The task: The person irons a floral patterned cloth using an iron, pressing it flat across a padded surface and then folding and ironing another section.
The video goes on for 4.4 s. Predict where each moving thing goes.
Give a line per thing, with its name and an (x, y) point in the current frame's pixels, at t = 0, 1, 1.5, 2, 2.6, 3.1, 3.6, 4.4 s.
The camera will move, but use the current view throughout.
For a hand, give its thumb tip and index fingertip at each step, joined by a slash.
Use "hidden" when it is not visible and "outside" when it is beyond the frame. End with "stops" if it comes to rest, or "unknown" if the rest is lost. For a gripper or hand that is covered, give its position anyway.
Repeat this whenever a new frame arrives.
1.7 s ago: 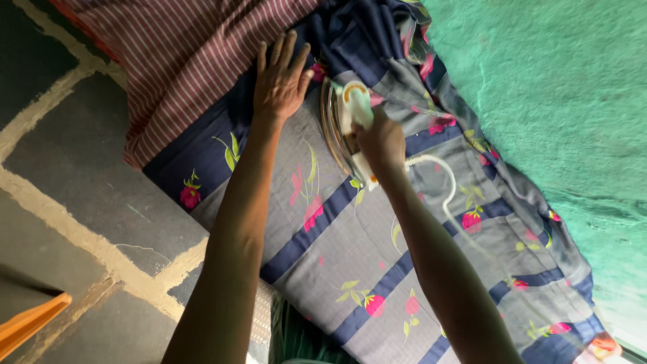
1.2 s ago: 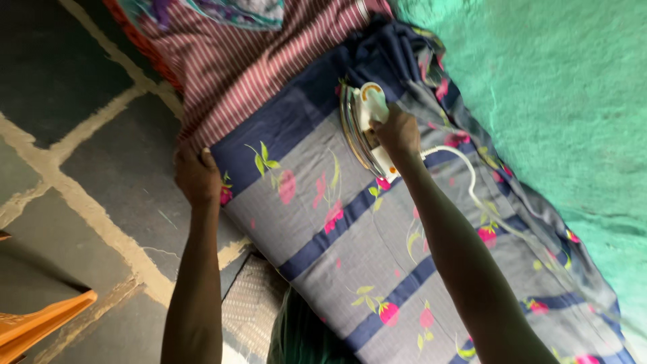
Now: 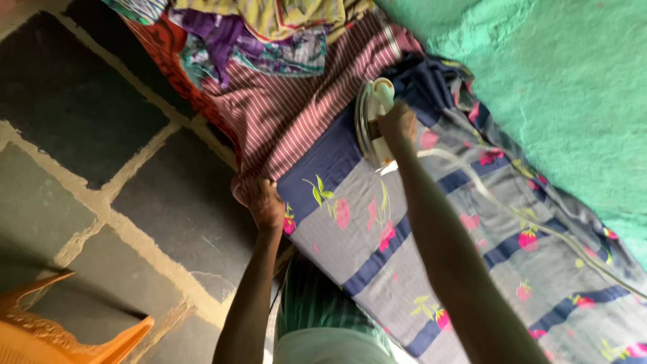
white and green clothes iron: (376, 121) (375, 192) (378, 126) (363, 193) (357, 236) (343, 215) (318, 219) (397, 308)
left hand: (275, 185)/(267, 182) (319, 205)/(320, 192) (335, 188)/(334, 165) (328, 183)/(325, 160) (322, 184)/(321, 162) (298, 208)/(301, 190) (267, 193)/(250, 172) (315, 218)/(312, 195)
right hand: (374, 124)/(387, 115) (381, 189)/(392, 180) (383, 125)/(394, 121) (364, 194)/(377, 186) (359, 248)/(372, 240) (344, 226)/(356, 216) (310, 224)/(329, 218) (392, 315)/(407, 309)

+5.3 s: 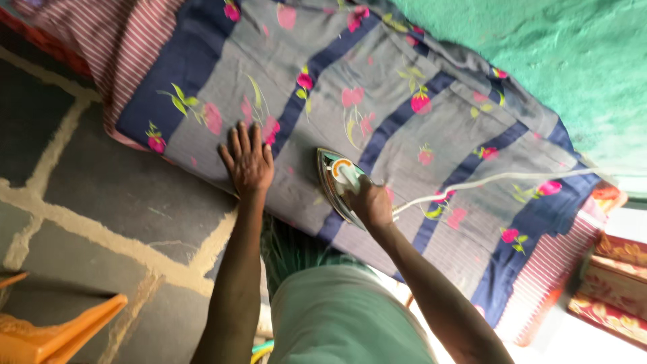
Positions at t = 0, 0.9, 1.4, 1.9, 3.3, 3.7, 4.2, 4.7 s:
white and green clothes iron: (346, 184) (272, 77) (380, 219) (344, 139) (554, 286) (441, 281) (396, 262) (496, 314)
left hand: (268, 147)/(254, 126) (257, 109)/(245, 85) (258, 103)/(249, 78) (300, 111)/(301, 87) (335, 210)/(326, 187) (328, 213)/(321, 189) (333, 212)/(328, 189) (342, 216)/(336, 192)
right hand: (344, 187)/(355, 177) (284, 81)/(286, 69) (381, 226)/(395, 214) (346, 150)/(360, 140) (552, 289)/(567, 288) (442, 288)/(456, 275) (403, 267)/(398, 255) (501, 321)/(513, 325)

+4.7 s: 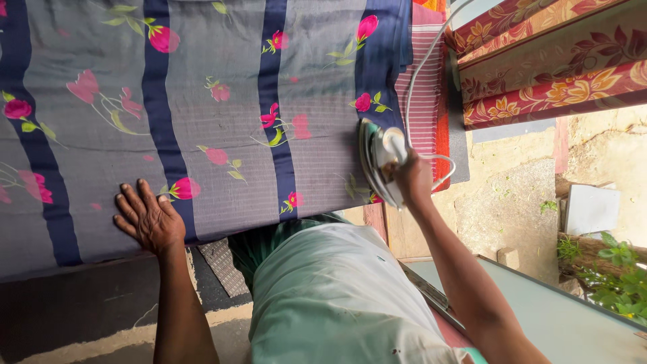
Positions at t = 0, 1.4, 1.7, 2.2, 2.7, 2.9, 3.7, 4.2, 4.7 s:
white and green clothes iron: (384, 160) (212, 176) (125, 205) (14, 202) (35, 215) (81, 214) outside (201, 197) (67, 185)
left hand: (163, 196)/(141, 179) (106, 217)/(75, 208) (27, 236)/outside outside outside outside outside outside (31, 222)/outside
right hand: (391, 162)/(403, 156) (206, 201)/(216, 177) (106, 220)/(105, 199) outside (13, 219)/(4, 205) (50, 233)/(47, 214) outside (184, 213)/(183, 195) (51, 190)/(52, 173)

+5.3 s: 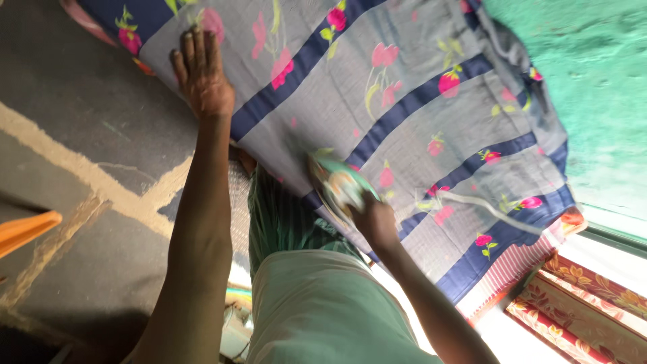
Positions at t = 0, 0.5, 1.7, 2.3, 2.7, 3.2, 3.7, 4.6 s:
white and green clothes iron: (344, 192) (365, 151) (431, 265) (497, 274) (509, 272) stops
grey and navy floral cloth: (384, 101) (384, 101) (384, 101) (384, 101) (384, 101) (394, 108) (362, 106) (371, 105)
left hand: (213, 71)/(209, 33) (289, 112)/(278, 83) (286, 89)/(268, 57) (335, 167)/(325, 140) (333, 164)/(324, 137) (187, 72)/(159, 34) outside outside
right hand: (347, 204)/(362, 188) (373, 157)/(384, 153) (448, 278)/(459, 279) (524, 290)/(549, 289) (455, 300)/(476, 310) (431, 293)/(443, 300) (424, 292)/(448, 299) (460, 312)/(465, 309)

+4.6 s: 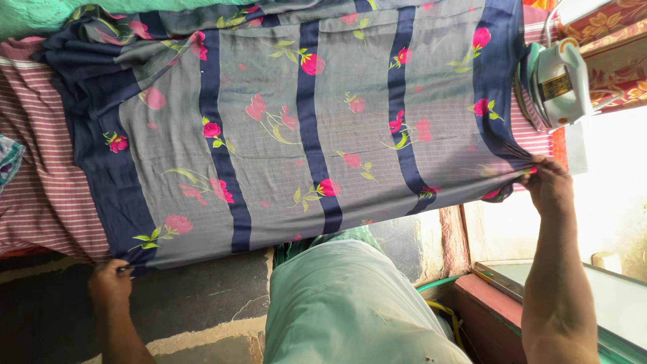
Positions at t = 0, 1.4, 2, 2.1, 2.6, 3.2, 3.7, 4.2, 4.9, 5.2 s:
white and green clothes iron: (553, 86) (553, 86) (553, 86) (553, 86) (553, 86) (553, 86) (553, 86) (553, 86) (553, 86) (539, 74)
grey and navy floral cloth: (288, 136) (270, 92) (279, 98) (279, 95) (279, 95) (279, 95) (279, 95) (280, 100) (258, 98) (258, 98)
left hand: (130, 264)/(126, 261) (55, 5)/outside (103, 5)/outside (176, 38)/(152, 8) (266, 11)/outside (243, 10)/(219, 7) (232, 23)/(212, 14) (226, 28)/(209, 15) (322, 204)/(309, 186) (325, 194)/(313, 175)
right hand: (540, 162)/(540, 155) outside outside outside (410, 7)/outside (420, 52)/(434, 31) (444, 101)/(460, 84) (474, 155)/(483, 147) (537, 94)/(569, 72) (545, 59)/(551, 59)

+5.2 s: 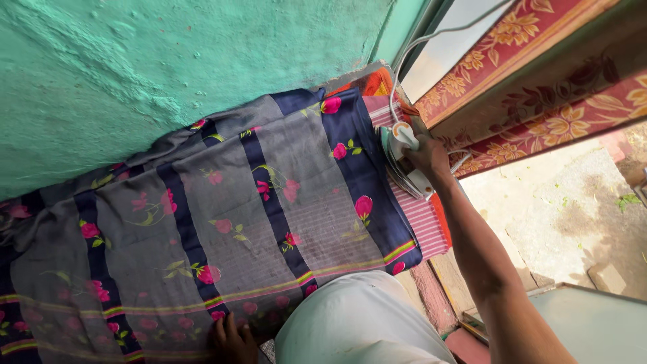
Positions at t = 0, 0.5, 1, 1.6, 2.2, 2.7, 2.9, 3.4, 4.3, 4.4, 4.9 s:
white and green clothes iron: (406, 159) (355, 169) (348, 145) (352, 128) (350, 111) (389, 201) (386, 209) (368, 176) (376, 199) (379, 210) (364, 140)
left hand: (247, 322)/(230, 308) (273, 224)/(276, 213) (328, 138)/(331, 116) (329, 135)/(333, 115) (328, 135)/(331, 117) (328, 131)/(332, 111) (326, 133)/(330, 115) (356, 135)/(363, 119) (342, 116)/(346, 98) (344, 115)/(348, 97) (325, 142)/(329, 120)
right hand: (402, 149)/(411, 145) (359, 172)/(366, 163) (352, 155)/(367, 153) (353, 132)/(367, 135) (352, 116)/(365, 116) (395, 216)/(408, 214) (384, 231)/(400, 227) (371, 194)/(385, 188) (377, 217)/(390, 215) (382, 229)/(393, 225) (370, 144)/(380, 140)

